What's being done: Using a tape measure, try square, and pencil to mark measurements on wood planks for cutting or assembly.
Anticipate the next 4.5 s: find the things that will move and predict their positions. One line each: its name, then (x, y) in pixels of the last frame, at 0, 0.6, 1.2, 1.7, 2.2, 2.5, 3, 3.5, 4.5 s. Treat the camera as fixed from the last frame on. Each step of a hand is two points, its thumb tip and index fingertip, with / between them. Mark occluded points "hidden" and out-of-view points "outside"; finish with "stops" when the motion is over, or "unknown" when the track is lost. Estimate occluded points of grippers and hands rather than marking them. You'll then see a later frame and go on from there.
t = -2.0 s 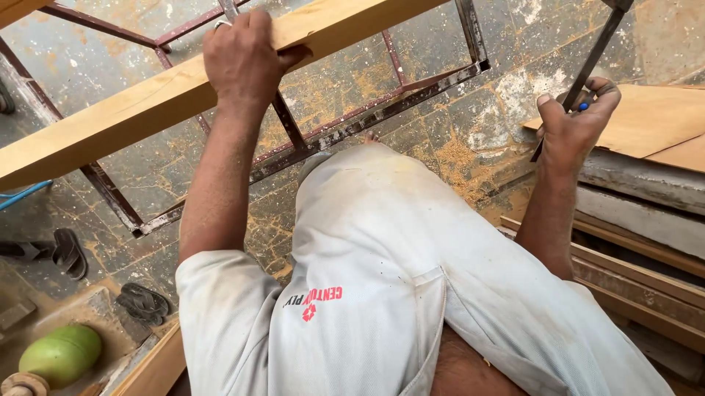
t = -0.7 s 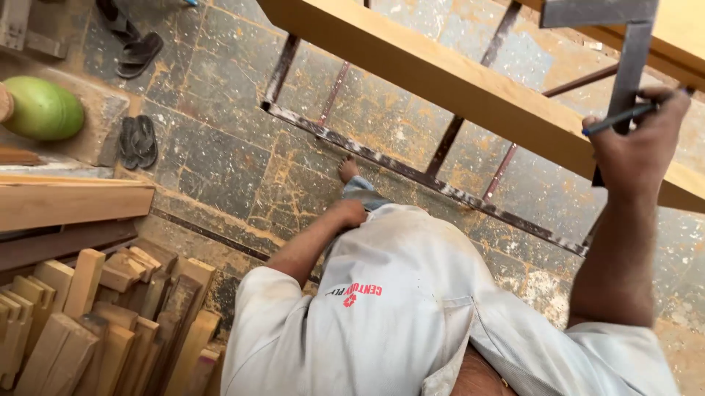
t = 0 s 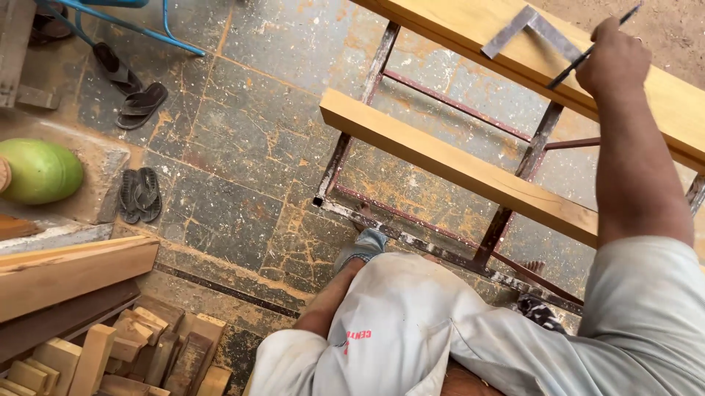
metal try square: (542, 29) (560, 79) stops
black pen with blue end: (593, 47) (656, 155) (574, 306) (523, 293) (506, 296) (510, 306) outside (652, 266) (623, 262)
tape measure with green blade: hidden hidden (388, 292) (510, 289) (508, 285) (509, 292) (414, 197) (392, 131) (436, 152)
left hand: (371, 238)/(371, 243) (376, 251)/(371, 253) (364, 265)/(369, 276) (470, 253)/(475, 248) (500, 321)/(535, 268) (499, 326)/(537, 272) (426, 203)/(428, 191) (404, 137)/(400, 130) (444, 156)/(439, 152)
right hand: (588, 59)/(601, 42) (641, 144)/(671, 132) (555, 299)/(537, 275) (489, 294)/(501, 270) (489, 285)/(502, 267) (497, 287)/(503, 275) (688, 331)/(689, 332) (669, 284)/(666, 283) (650, 260)/(673, 269)

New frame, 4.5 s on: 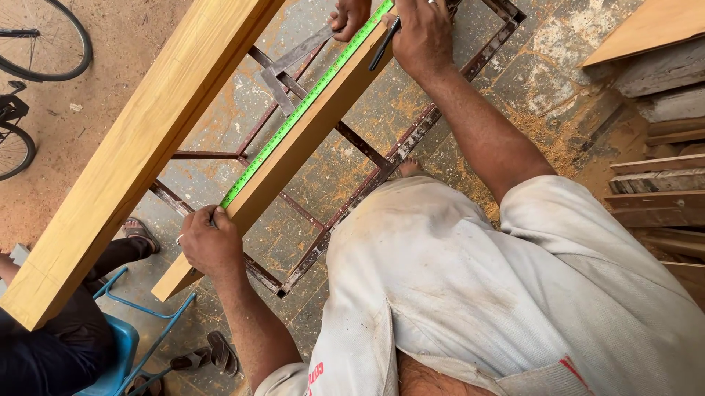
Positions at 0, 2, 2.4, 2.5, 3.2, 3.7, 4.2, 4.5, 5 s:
black pen with blue end: (386, 42) (406, 8) outside (407, 2) (395, 32) (377, 51) (366, 56) (305, 141) (197, 250)
tape measure with green blade: (213, 218) hidden hidden hidden (151, 289) (146, 293) (142, 293) (150, 289) (160, 276)
right hand: (388, 14)/outside outside outside outside outside (389, 24)/outside (357, 43)/(363, 18) (275, 149)/(266, 122) (183, 270)/(183, 264)

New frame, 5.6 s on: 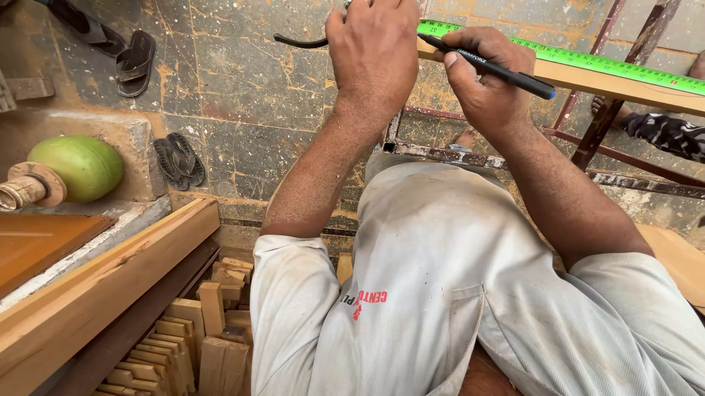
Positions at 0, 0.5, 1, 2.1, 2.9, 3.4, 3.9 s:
metal try square: outside outside outside (667, 178) (575, 126) (500, 84) outside
black pen with blue end: (487, 66) (488, 66) (510, 146) (685, 207) outside (582, 192) (584, 39)
tape measure with green blade: (386, 24) (388, 23) (385, 16) (399, 206) (431, 176) hidden hidden
left hand: (398, 22)/(401, 8) (400, 24)/(401, 10) (393, 18)/(397, 9) (414, 194)/(407, 188) (440, 187)/(426, 178) (554, 111)/(517, 62) outside
right hand: (452, 53)/(450, 40) (452, 54)/(447, 43) (481, 127)/(478, 121) (678, 167)/(692, 178) outside (555, 183)/(584, 178) (531, 56)/(574, 27)

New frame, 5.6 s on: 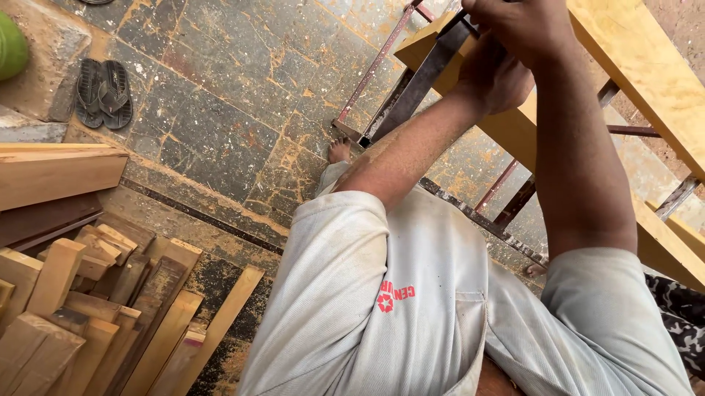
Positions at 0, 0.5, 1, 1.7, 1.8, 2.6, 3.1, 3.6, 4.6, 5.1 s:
metal try square: (427, 72) (416, 85) (442, 45) (633, 150) (652, 116) outside stops
black pen with blue end: (457, 19) (451, 42) (624, 45) (627, 208) (653, 175) (638, 0) (700, 225) (641, 279) (576, 236) (620, 234)
tape measure with green blade: hidden hidden hidden hidden hidden hidden hidden (384, 195) (551, 235) (444, 16)
left hand: (527, 66)/(523, 40) (544, 74)/(549, 53) (538, 55)/(524, 49) (506, 207)/(496, 187) (425, 184)/(412, 179) (358, 199)/(351, 194) (377, 209)/(377, 199) (376, 196)/(383, 195) (571, 250)/(576, 212) (452, 41)/(452, 25)
right hand: (477, 3)/(480, 11) (436, 39)/(446, 30) (648, 17)/(619, 20) (585, 193)/(609, 193) (607, 163)/(639, 162) (627, 1)/outside (656, 208)/(700, 202) (627, 270)/(629, 258) (535, 239)/(560, 231) unknown

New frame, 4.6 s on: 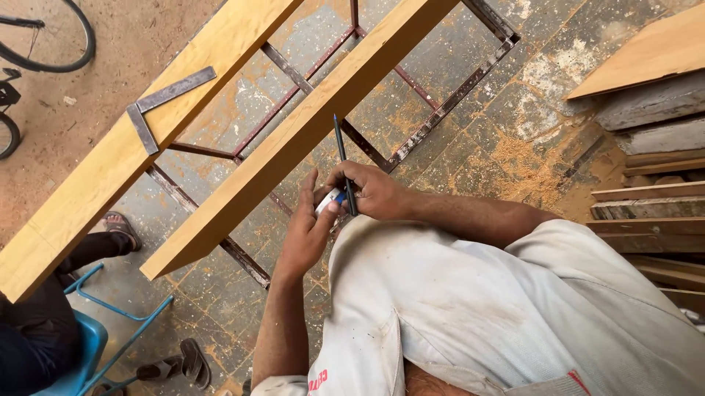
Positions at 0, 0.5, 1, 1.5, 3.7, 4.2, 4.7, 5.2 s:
black pen with blue end: (345, 165) (385, 77) (417, 4) (403, 35) hidden hidden (437, 17) (471, 202)
tape measure with green blade: (329, 201) (145, 280) (172, 235) (195, 219) hidden hidden (126, 241) (274, 201)
left hand: (333, 201)/(317, 169) (166, 268)/(160, 263) (184, 227)/(178, 226) (205, 211)/(199, 211) unknown

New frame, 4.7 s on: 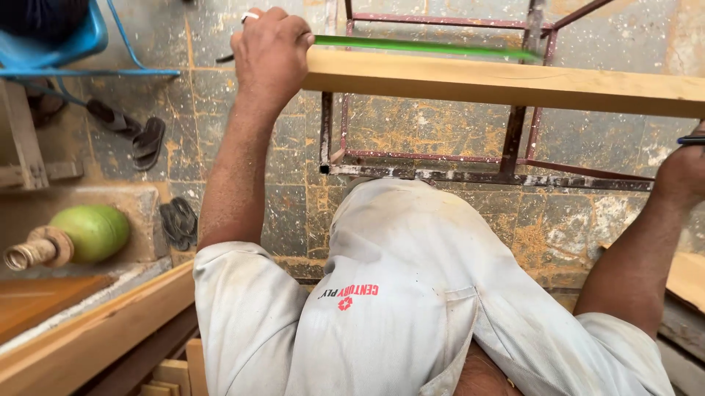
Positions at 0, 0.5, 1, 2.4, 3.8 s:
black pen with blue end: (692, 140) (541, 286) (403, 364) outside (279, 378)
tape measure with green blade: (286, 40) (468, 159) (433, 296) outside outside
left hand: (309, 36)/(303, 39) (468, 163)/(471, 162) (432, 303)/(431, 299) outside outside
right hand: (698, 136)/(693, 129) (515, 263)/(542, 270) (404, 343)/(408, 353) outside (294, 375)/(285, 373)

